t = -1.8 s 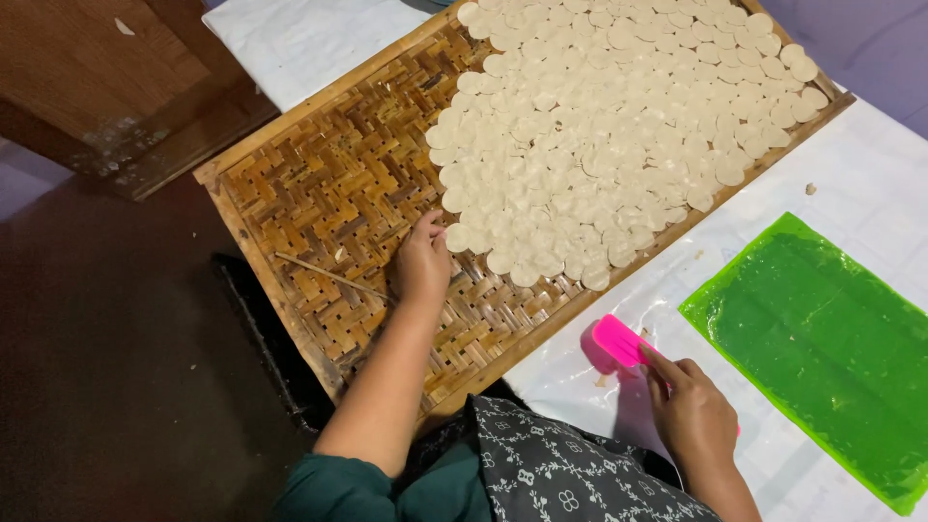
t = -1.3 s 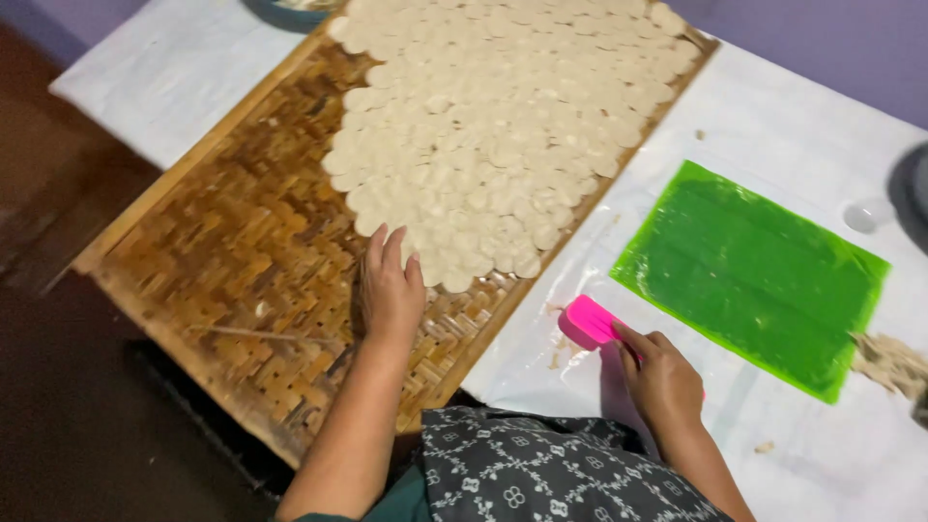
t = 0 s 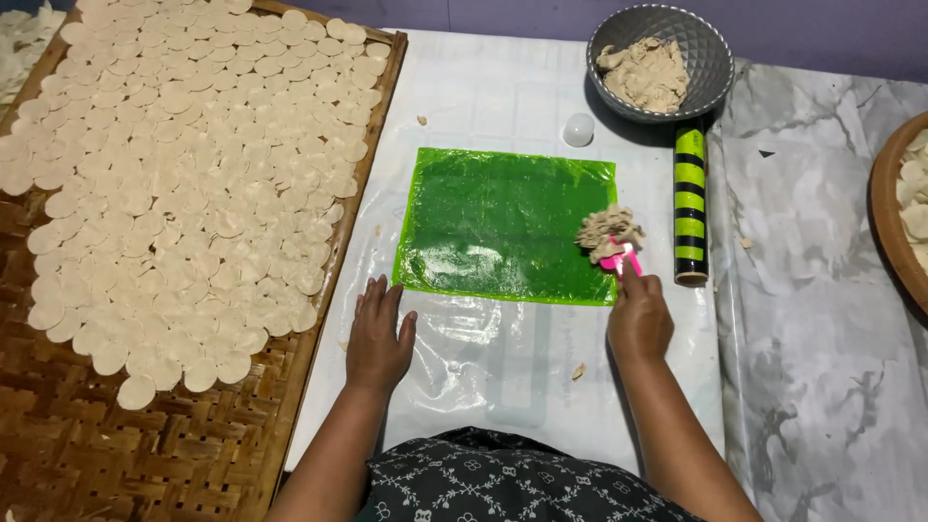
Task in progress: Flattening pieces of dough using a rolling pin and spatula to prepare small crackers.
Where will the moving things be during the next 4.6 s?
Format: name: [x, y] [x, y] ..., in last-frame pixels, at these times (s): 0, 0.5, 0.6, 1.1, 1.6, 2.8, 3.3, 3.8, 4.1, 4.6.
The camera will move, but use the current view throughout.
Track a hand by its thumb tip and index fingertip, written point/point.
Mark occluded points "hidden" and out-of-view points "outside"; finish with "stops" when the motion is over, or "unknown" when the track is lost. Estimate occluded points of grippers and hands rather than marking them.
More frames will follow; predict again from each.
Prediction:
pink spatula: [626, 271] [551, 204] [555, 190] [613, 204] [563, 145] stops
green and black striped rolling pin: [690, 203] [690, 203] [690, 203] [690, 203] [686, 197] [587, 202] [570, 204] [507, 224] [512, 204] [509, 216]
piece of beige dough: [609, 232] [507, 225] [508, 223] [527, 208] [506, 213] [506, 213] [506, 213] [509, 215] [508, 220] [507, 222]
left hand: [412, 314]/[398, 285] [422, 280]/[411, 271] [454, 249]/[429, 221] [550, 223]/[545, 193] [479, 179]/[454, 142] [489, 225]/[483, 226] [370, 189]/[376, 191] [464, 190]/[458, 173] [469, 147]/[454, 125] [470, 174]/[458, 146]
right hand: [622, 292]/[623, 265] [573, 263]/[540, 229] [585, 273]/[555, 234] [637, 325]/[635, 294] [669, 238]/[714, 203] [596, 264]/[624, 213] [588, 262]/[604, 207] [534, 227]/[545, 189] [539, 161]/[548, 142] [539, 185]/[554, 155]

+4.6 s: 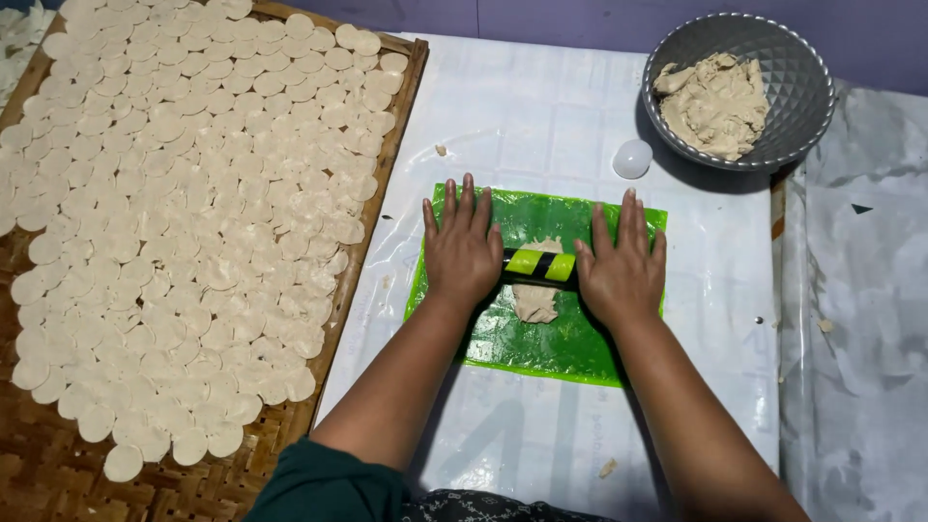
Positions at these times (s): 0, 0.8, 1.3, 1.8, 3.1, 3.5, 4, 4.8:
green and black striped rolling pin: [539, 265] [536, 262] [540, 250] [531, 297] [530, 291] [541, 253] [535, 274] [541, 307]
piece of beige dough: [538, 283] [535, 285] [542, 279] [539, 277] [532, 265] [538, 272] [536, 264] [536, 283]
left hand: [496, 225]/[483, 187] [499, 217]/[486, 188] [501, 201]/[486, 164] [503, 318]/[486, 267] [488, 244]/[482, 219] [495, 182]/[474, 152] [489, 233]/[484, 197] [497, 258]/[481, 217]
right hand: [579, 242]/[599, 203] [576, 236]/[593, 206] [572, 211]/[593, 172] [572, 326]/[585, 278] [569, 278]/[583, 245] [575, 199]/[598, 163] [569, 244]/[583, 213] [588, 257]/[605, 222]

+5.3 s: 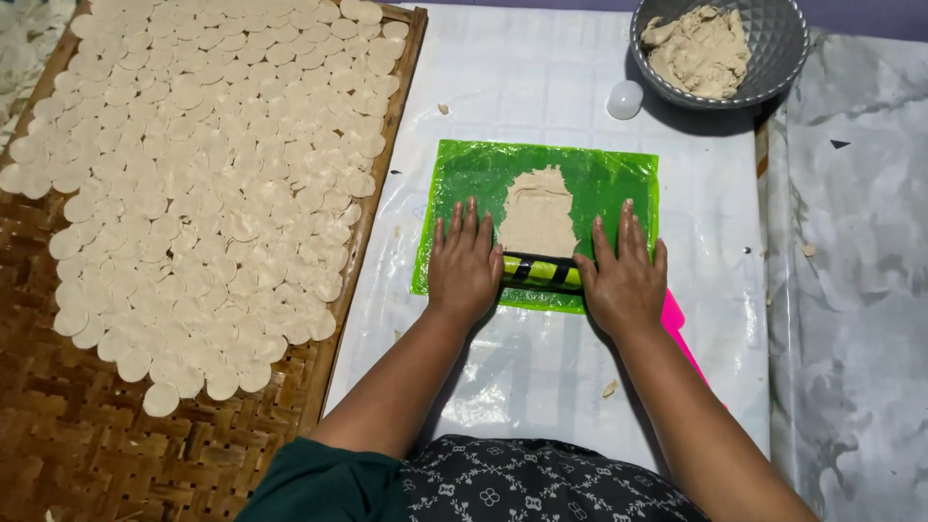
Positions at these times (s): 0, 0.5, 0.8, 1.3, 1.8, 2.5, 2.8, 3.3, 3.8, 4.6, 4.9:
green and black striped rolling pin: [536, 271] [534, 306] [533, 288] [536, 238] [543, 218] [528, 260] [538, 266] [534, 291] [524, 345] [540, 240] [540, 233]
piece of beige dough: [539, 222] [542, 231] [542, 231] [537, 229] [541, 240] [536, 231] [540, 239] [538, 243] [536, 253] stops
left hand: [497, 247]/[484, 214] [474, 313]/[481, 279] [467, 297]/[479, 266] [494, 199]/[481, 166] [501, 156]/[482, 119] [486, 249]/[478, 212] [496, 197]/[472, 157] [488, 251]/[480, 214] [468, 358]/[477, 320] [507, 198]/[497, 168] [504, 192]/[491, 157]
right hand: [577, 256]/[598, 219] [584, 337]/[597, 291] [589, 318]/[593, 278] [571, 197]/[588, 164] [576, 149]/[598, 116] [565, 254]/[589, 214] [585, 197]/[605, 165] [577, 254]/[585, 221] [566, 374]/[578, 321] [578, 206]/[599, 174] [577, 198]/[594, 164]

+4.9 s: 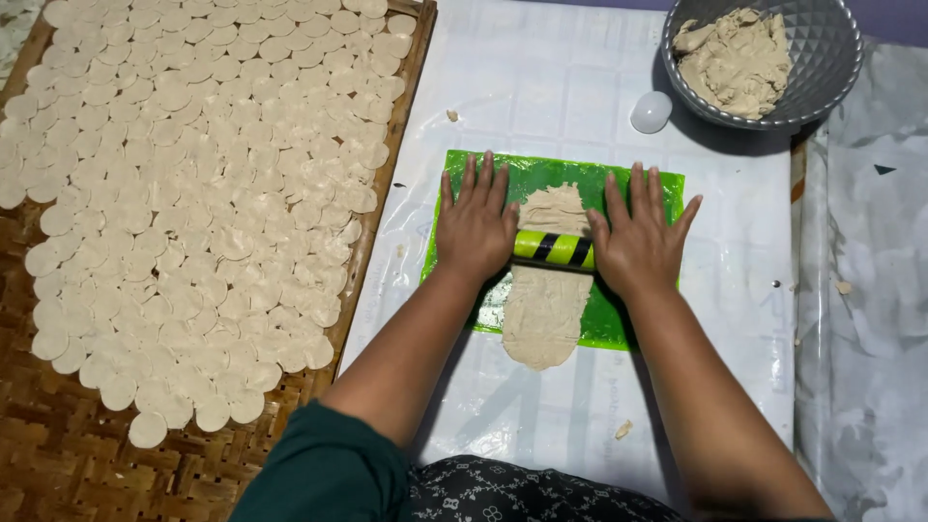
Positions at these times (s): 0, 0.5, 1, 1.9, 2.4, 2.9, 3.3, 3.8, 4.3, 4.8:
green and black striped rolling pin: [551, 249] [548, 267] [553, 232] [536, 274] [542, 253] [554, 205] [534, 253] [545, 213] [556, 193] [551, 261]
piece of beige dough: [548, 277] [548, 283] [551, 277] [542, 299] [545, 288] [552, 276] [546, 287] [548, 274] [555, 275] [549, 283]
left hand: [514, 205]/[501, 166] [511, 242]/[501, 203] [518, 191]/[505, 148] [508, 291]/[507, 254] [521, 260]/[510, 220] [520, 157]/[510, 120] [503, 255]/[490, 214] [515, 177]/[503, 150] [526, 138]/[501, 112] [517, 282]/[517, 236]
right hand: [593, 213]/[612, 175] [581, 263]/[614, 218] [588, 196]/[609, 157] [565, 251]/[569, 238] [583, 243]/[607, 208] [593, 152]/[612, 119] [566, 267]/[613, 219] [582, 187]/[606, 153] [594, 183]/[602, 181] [600, 295]/[600, 251]

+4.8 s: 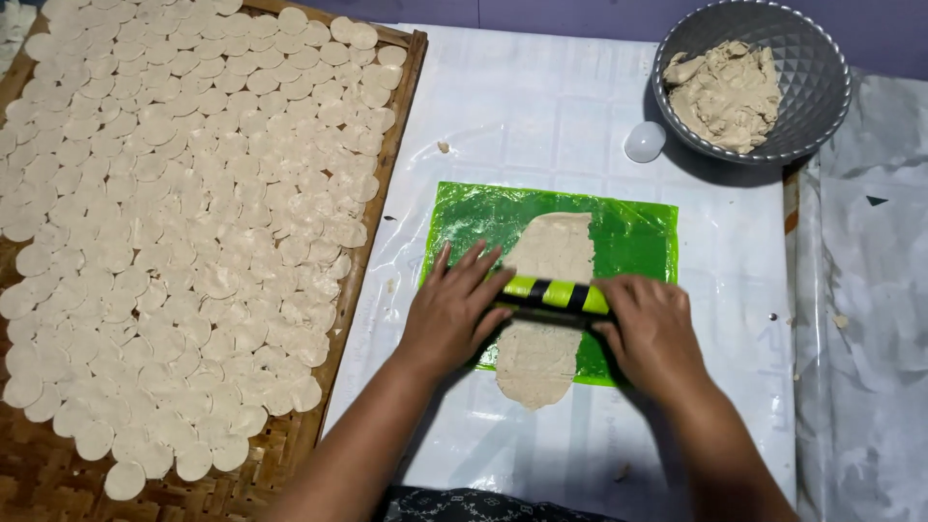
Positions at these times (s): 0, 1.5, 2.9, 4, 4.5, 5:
green and black striped rolling pin: [545, 293] [532, 264] [541, 209] [540, 225] [546, 198] [546, 158]
piece of beige dough: [544, 316] [542, 299] [545, 295] [540, 284] [541, 288] [540, 272]
left hand: [510, 315]/[511, 268] [490, 233]/[481, 199] [497, 148]/[485, 118] [486, 218]/[488, 181] [504, 154]/[498, 132] [502, 86]/[484, 59]
right hand: [596, 328]/[596, 283] [569, 253]/[600, 214] [578, 164]/[593, 155] [581, 256]/[584, 212] [592, 169]/[600, 171] [572, 185]/[599, 151]

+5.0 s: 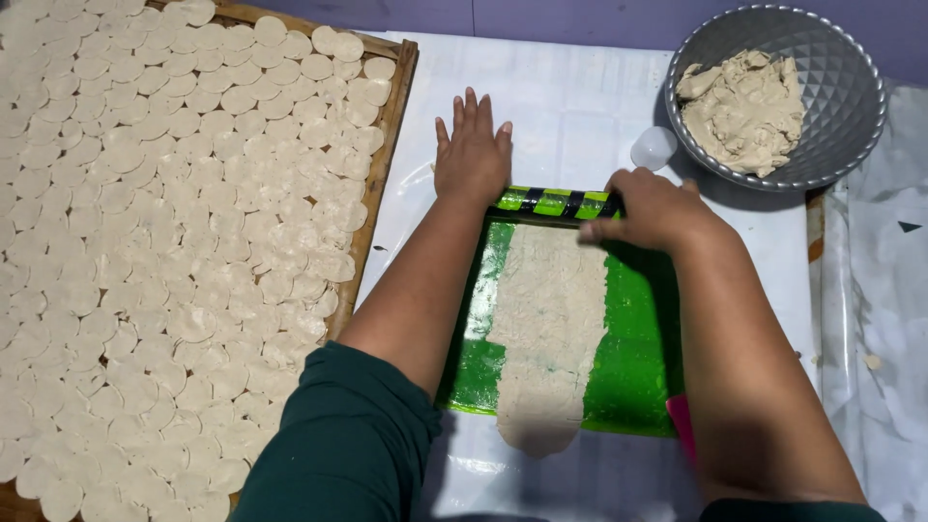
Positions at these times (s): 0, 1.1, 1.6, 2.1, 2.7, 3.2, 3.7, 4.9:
pink spatula: [683, 429] [683, 429] [683, 429] [683, 429] [683, 429] [683, 429] [683, 429] [557, 395]
green and black striped rolling pin: [554, 204] [553, 224] [537, 285] [541, 339] [521, 393] [522, 396] [523, 457] [429, 341]
piece of beige dough: [550, 328] [552, 325] [551, 348] [555, 372] [557, 371] [560, 363] [574, 396] [563, 384]
left hand: [505, 128]/[485, 98] [519, 162]/[496, 123] [502, 280]/[480, 228] [495, 265]/[477, 225] [478, 378]/[466, 328] [488, 352]/[480, 305] [493, 465]/[482, 413] [421, 386]/[401, 352]
right hand: [584, 236]/[612, 196] [591, 177]/[601, 141] [565, 306]/[602, 246] [586, 289]/[618, 241] [559, 396]/[595, 340] [581, 365]/[604, 322] [572, 473]/[611, 417] [542, 454]/[546, 443]

